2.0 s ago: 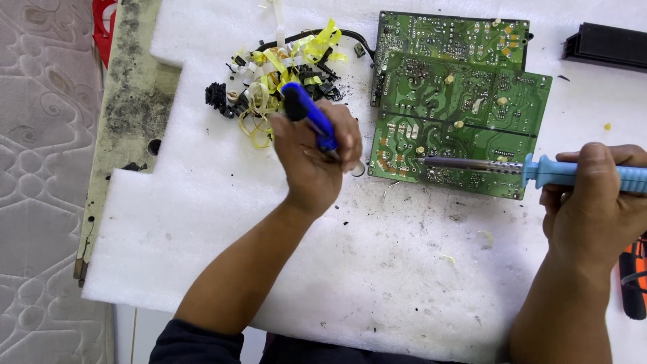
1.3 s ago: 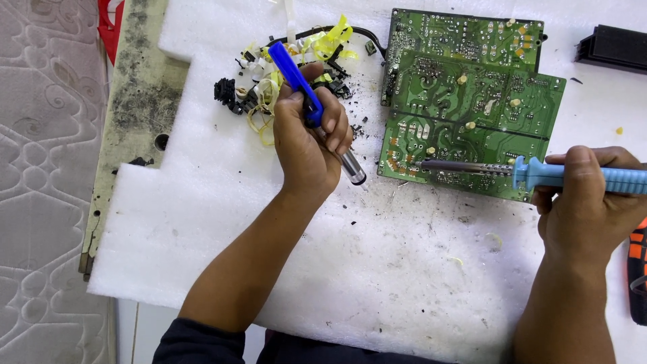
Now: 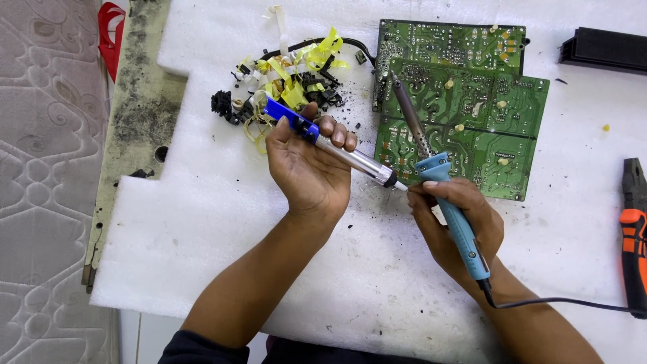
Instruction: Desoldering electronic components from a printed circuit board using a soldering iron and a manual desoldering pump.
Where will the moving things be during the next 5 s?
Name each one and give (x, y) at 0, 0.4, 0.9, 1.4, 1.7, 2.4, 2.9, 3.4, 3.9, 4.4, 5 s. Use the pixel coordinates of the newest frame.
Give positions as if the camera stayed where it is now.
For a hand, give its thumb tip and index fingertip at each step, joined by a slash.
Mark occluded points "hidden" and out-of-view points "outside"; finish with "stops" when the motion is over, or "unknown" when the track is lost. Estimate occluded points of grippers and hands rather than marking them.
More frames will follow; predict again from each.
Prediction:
light blue soldering iron: (443, 189) (448, 187) (482, 195) (553, 156) (528, 152) (520, 149) stops
blue and silver desoldering pump: (329, 144) (317, 137) (312, 131) (315, 123) (324, 125) (325, 128) (318, 125) (293, 142) (317, 123) (331, 127) (323, 132)
left hand: (282, 121)/(314, 108) (271, 116)/(301, 101) (286, 107)/(296, 100) (320, 113)/(309, 83) (310, 107)/(300, 83) (320, 117)/(318, 85) (301, 103)/(293, 95) (292, 101)/(311, 91) (304, 101)/(309, 82) (341, 123)/(321, 89) (305, 97)/(277, 71)
right hand: (413, 196)/(431, 186) (423, 192)/(438, 188) (469, 206)/(478, 194) (601, 134)/(559, 149) (558, 128)/(529, 147) (534, 129)/(518, 141) (523, 127)/(511, 137) (522, 128)/(513, 142) (522, 130)/(515, 140) (518, 134)/(515, 145) (520, 136)/(516, 146)

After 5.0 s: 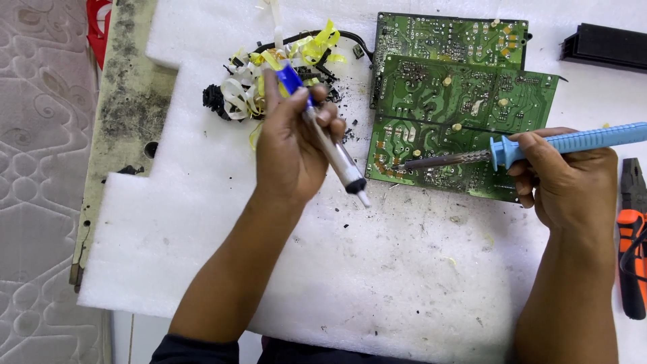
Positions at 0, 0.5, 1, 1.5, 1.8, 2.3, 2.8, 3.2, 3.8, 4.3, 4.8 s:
light blue soldering iron: (519, 150) (518, 156) (522, 156) (544, 159) (531, 159) (520, 159) (518, 159) (517, 158) (514, 158) (512, 167) (507, 189)
blue and silver desoldering pump: (319, 128) (330, 121) (339, 123) (326, 125) (282, 121) (305, 120) (337, 133) (334, 126) (332, 124) (330, 121) (323, 121)
left hand: (301, 92)/(272, 64) (342, 113)/(308, 70) (351, 118)/(320, 76) (338, 121)/(344, 92) (261, 86)/(300, 96) (313, 116)/(304, 83) (353, 136)/(346, 99) (349, 129)/(341, 90) (347, 126)/(336, 85) (348, 124)/(334, 82) (339, 121)/(324, 81)
right hand: (522, 134)/(517, 145) (519, 143)/(513, 145) (526, 141)/(517, 145) (564, 138)/(545, 148) (549, 137)/(532, 152) (537, 138)/(521, 149) (520, 143)/(520, 153) (523, 136)/(525, 153) (520, 137)/(519, 152) (514, 154)/(518, 158) (501, 190)/(505, 176)

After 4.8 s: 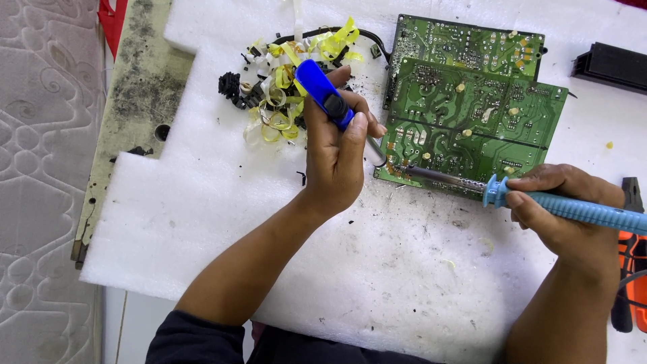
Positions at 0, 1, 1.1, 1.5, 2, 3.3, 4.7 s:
light blue soldering iron: (514, 196) (508, 202) (508, 202) (507, 202) (512, 198) (541, 176) (522, 179)
blue and silver desoldering pump: (343, 116) (349, 125) (349, 125) (351, 127) (356, 129) (310, 105) (350, 118)
left hand: (358, 117)/(347, 76) (366, 127)/(355, 87) (366, 127)/(356, 87) (369, 129)/(357, 91) (373, 133)/(362, 96) (297, 85)/(303, 60) (370, 120)/(357, 79)
right hand: (507, 197)/(513, 184) (499, 211)/(508, 196) (499, 213)/(510, 198) (497, 210)/(508, 195) (503, 204)/(512, 187) (556, 158)/(553, 169) (527, 160)/(539, 177)

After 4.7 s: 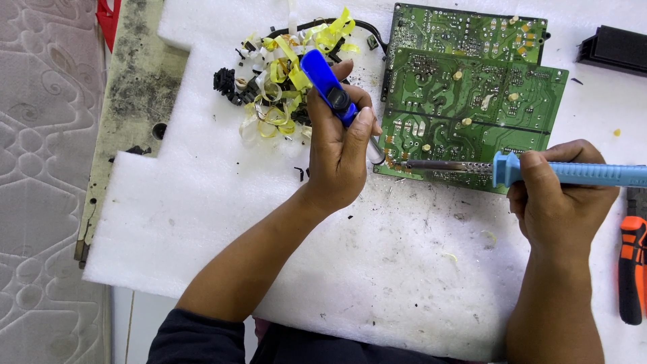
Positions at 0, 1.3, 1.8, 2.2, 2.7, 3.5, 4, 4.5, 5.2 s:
light blue soldering iron: (524, 170) (510, 181) (515, 175) (517, 169) stops
blue and silver desoldering pump: (345, 111) (344, 115) (346, 118) (347, 121) (330, 114) (343, 120) (344, 120) (347, 122) (348, 126)
left hand: (365, 112)/(350, 70) (360, 116)/(349, 73) (364, 119)/(353, 77) (366, 121)/(355, 80) (348, 116)/(336, 77) (362, 122)/(351, 82) (362, 122)/(352, 84) (364, 123)/(354, 83) (367, 128)/(358, 90)
right hand: (529, 150)/(542, 167) (503, 169)/(523, 173) (513, 157)/(534, 170) (519, 145)/(536, 167) (522, 144)/(535, 167) (536, 148)/(549, 169) (534, 150)/(546, 170) (526, 150)/(542, 171) (526, 147)/(540, 169)

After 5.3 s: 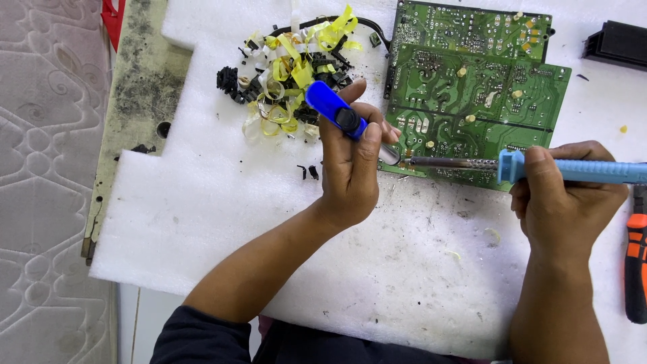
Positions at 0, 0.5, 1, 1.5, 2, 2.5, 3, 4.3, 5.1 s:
light blue soldering iron: (527, 167) (543, 168) (535, 168) (528, 169) (524, 169) (522, 170) (519, 167) (546, 163) (530, 164)
blue and silver desoldering pump: (354, 126) (326, 117) (299, 103) (327, 107) (337, 109) (340, 113) (344, 117) (372, 136) (304, 108)
left hand: (372, 128)/(364, 90) (322, 108)/(349, 96) (291, 86)/(295, 54) (343, 105)/(329, 72) (353, 110)/(342, 76) (356, 115)/(342, 76) (362, 117)/(348, 81) (390, 142)/(387, 109) (299, 92)/(309, 74)
right hand: (533, 145)/(549, 166) (556, 145)/(568, 167) (544, 145)/(559, 166) (535, 146)/(548, 166) (530, 148)/(545, 167) (527, 148)/(540, 167) (523, 144)/(538, 167) (562, 138)/(575, 161) (540, 142)/(554, 164)

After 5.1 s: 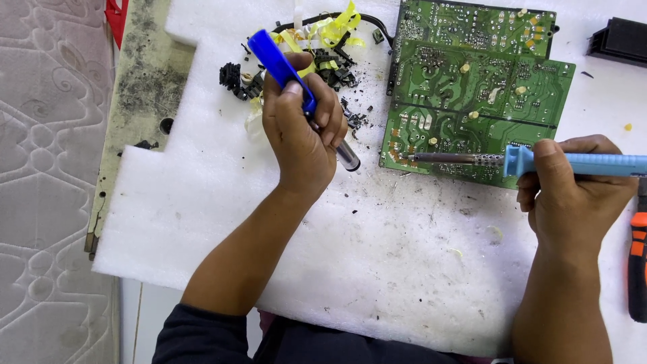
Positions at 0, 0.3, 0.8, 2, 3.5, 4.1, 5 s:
light blue soldering iron: (533, 161) (530, 160) (532, 161) (530, 161) (541, 145) (545, 144) (537, 152)
blue and silver desoldering pump: (306, 103) (318, 104) (329, 104) (349, 118) (297, 111) (304, 110) (326, 97)
left hand: (301, 87)/(311, 69) (310, 88)/(326, 77) (334, 98)/(334, 73) (368, 123)/(361, 91) (310, 107)/(292, 74) (309, 106)/(291, 72) (342, 96)/(320, 53)
right hand: (543, 139)/(556, 161) (540, 137)/(552, 159) (540, 137)/(555, 159) (528, 145)/(541, 154) (544, 132)/(545, 132) (551, 127)/(547, 135) (553, 131)/(551, 146)

